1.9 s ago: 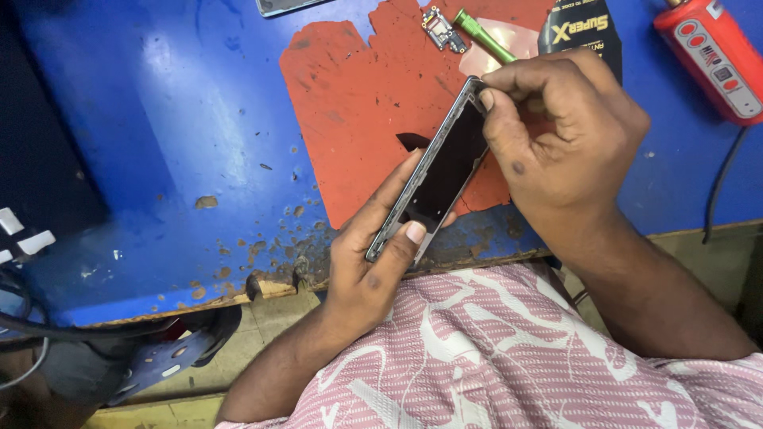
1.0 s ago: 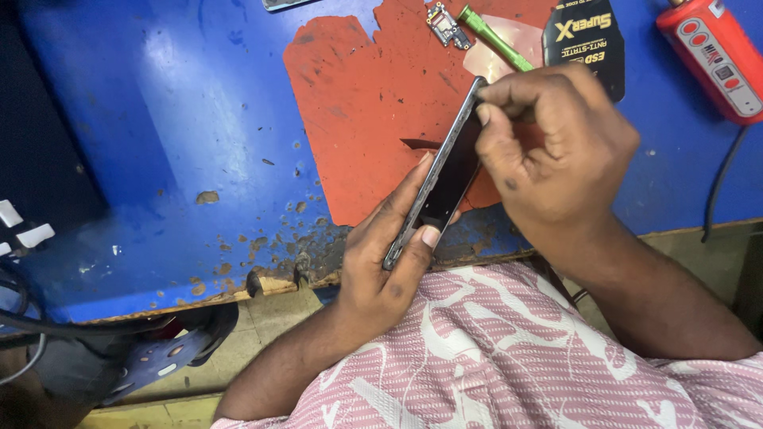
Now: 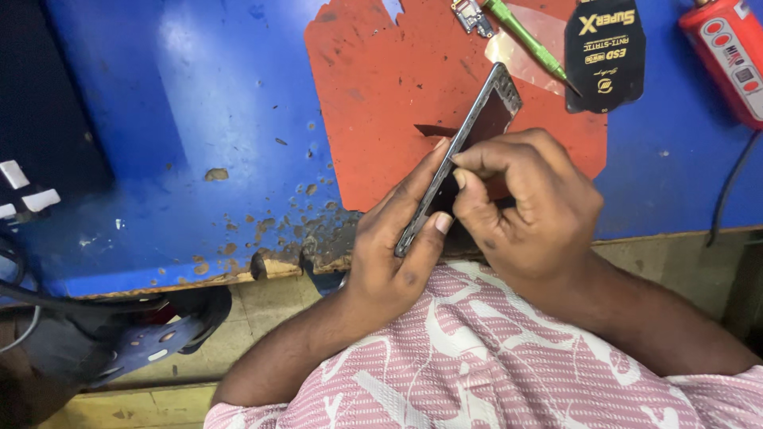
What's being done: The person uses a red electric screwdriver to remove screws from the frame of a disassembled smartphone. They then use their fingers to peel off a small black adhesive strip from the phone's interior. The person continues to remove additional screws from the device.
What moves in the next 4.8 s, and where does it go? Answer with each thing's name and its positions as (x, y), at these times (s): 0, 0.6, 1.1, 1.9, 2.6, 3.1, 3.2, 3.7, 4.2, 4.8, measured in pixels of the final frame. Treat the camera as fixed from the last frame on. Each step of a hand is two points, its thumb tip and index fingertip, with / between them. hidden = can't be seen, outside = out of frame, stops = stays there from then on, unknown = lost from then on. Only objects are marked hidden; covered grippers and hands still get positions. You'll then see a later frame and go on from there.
disassembled smartphone frame: (461, 153) (461, 137) (448, 116) (444, 111) (436, 149) (433, 137) (427, 153) (438, 176) (442, 181) (448, 163)
left hand: (441, 217)/(435, 148) (447, 236)/(429, 137) (426, 221)/(416, 114) (408, 236)/(410, 110) (405, 195)/(404, 146) (397, 223)/(399, 135) (397, 226)/(408, 145) (394, 227)/(407, 159) (400, 227)/(412, 169) (409, 209)/(416, 162)
right hand: (462, 170)/(472, 156) (462, 167)/(466, 154) (438, 174)/(444, 160) (410, 230)/(409, 215) (432, 158)/(431, 155) (390, 186)/(379, 176) (382, 194)/(373, 185) (370, 191)/(366, 179) (368, 191)/(377, 182) (372, 198)/(394, 193)

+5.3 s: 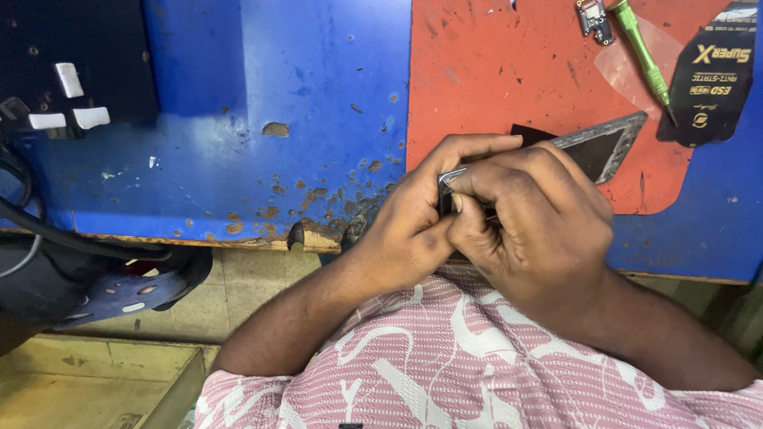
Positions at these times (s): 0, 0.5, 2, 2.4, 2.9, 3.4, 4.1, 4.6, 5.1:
disassembled smartphone frame: (548, 149) (550, 142) (542, 145) (545, 146) (546, 144) (549, 141) (489, 166) (492, 184) (483, 176)
red electric screwdriver: outside outside outside outside outside outside outside (736, 170) (578, 193)
left hand: (489, 204)/(504, 149) (466, 209)/(503, 143) (468, 205)/(508, 136) (492, 198)/(507, 135) (492, 198)/(506, 140) (475, 203)/(511, 136) (450, 160)/(445, 118) (458, 165)/(474, 129) (459, 161)/(472, 120)
right hand: (451, 196)/(472, 178) (457, 190)/(472, 175) (478, 181)/(509, 169) (452, 197)/(484, 178) (453, 201)/(489, 177) (495, 178)/(526, 167) (741, 129)/outside (693, 191)/(726, 147) (542, 210)/(582, 152)

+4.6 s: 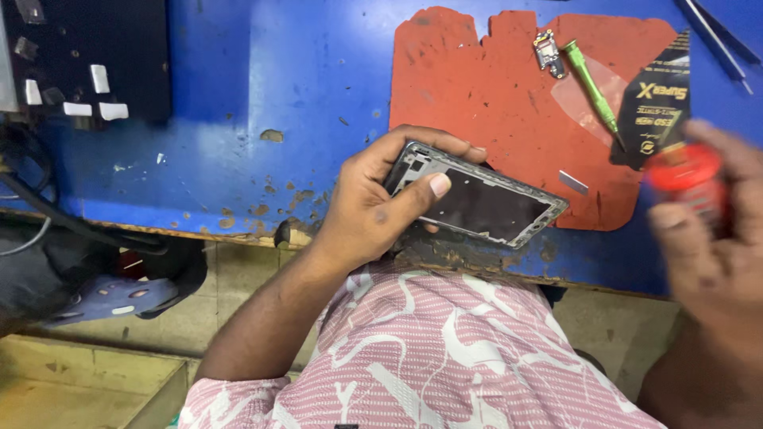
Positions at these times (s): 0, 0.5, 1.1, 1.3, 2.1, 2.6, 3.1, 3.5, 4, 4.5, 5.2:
red electric screwdriver: (691, 191) (551, 207) (549, 208) (554, 211) (540, 209) (550, 211) (542, 211) (562, 212) (590, 217) (624, 223) (654, 234)
left hand: (444, 179)/(458, 147) (444, 175)/(457, 139) (445, 176)/(455, 144) (444, 174)/(456, 143) (447, 178)/(457, 144) (446, 177)/(456, 143) (447, 178)/(457, 144) (444, 177)/(455, 134) (443, 175)/(451, 135) (433, 175)/(439, 141) (445, 166)/(439, 136)
right hand: (656, 209)/(684, 171) (522, 223)/(555, 170) (534, 218)/(553, 165) (537, 222)/(561, 170) (528, 221)/(549, 165) (541, 224)/(558, 173) (531, 225)/(551, 173) (550, 225)/(571, 173) (578, 232)/(602, 188) (603, 234)/(635, 190) (633, 239)/(661, 205)

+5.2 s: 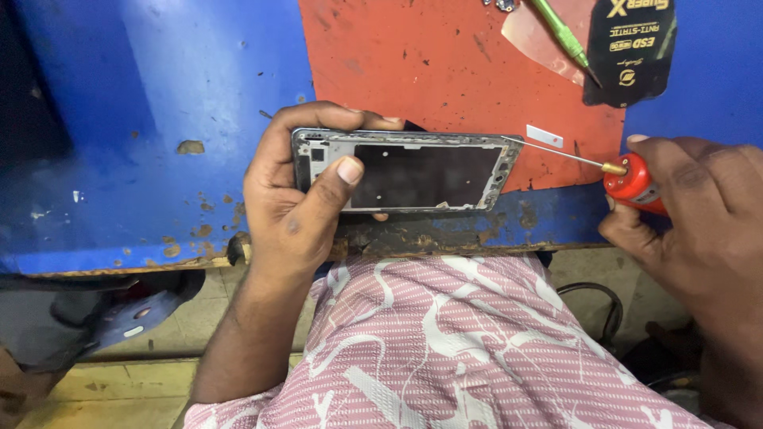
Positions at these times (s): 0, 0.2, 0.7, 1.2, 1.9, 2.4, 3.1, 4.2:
disassembled smartphone frame: (405, 172) (406, 170) (402, 162) (399, 157) (403, 157) (404, 156) (404, 147) (425, 137)
red electric screwdriver: (637, 186) (642, 187) (630, 190) (603, 191) (602, 193) (602, 196) (593, 190) (570, 180)
left hand: (358, 159)/(349, 124) (359, 160)/(347, 132) (349, 154)/(338, 119) (342, 151)/(332, 122) (346, 150)/(335, 122) (348, 148)/(337, 120) (348, 150)/(334, 121) (378, 172)/(336, 153)
right hand: (619, 192)/(642, 150) (618, 190)/(649, 154) (610, 198)/(637, 153) (567, 203)/(612, 152) (549, 214)/(611, 154) (553, 212)/(607, 151) (559, 195)/(599, 154) (538, 188)/(578, 139)

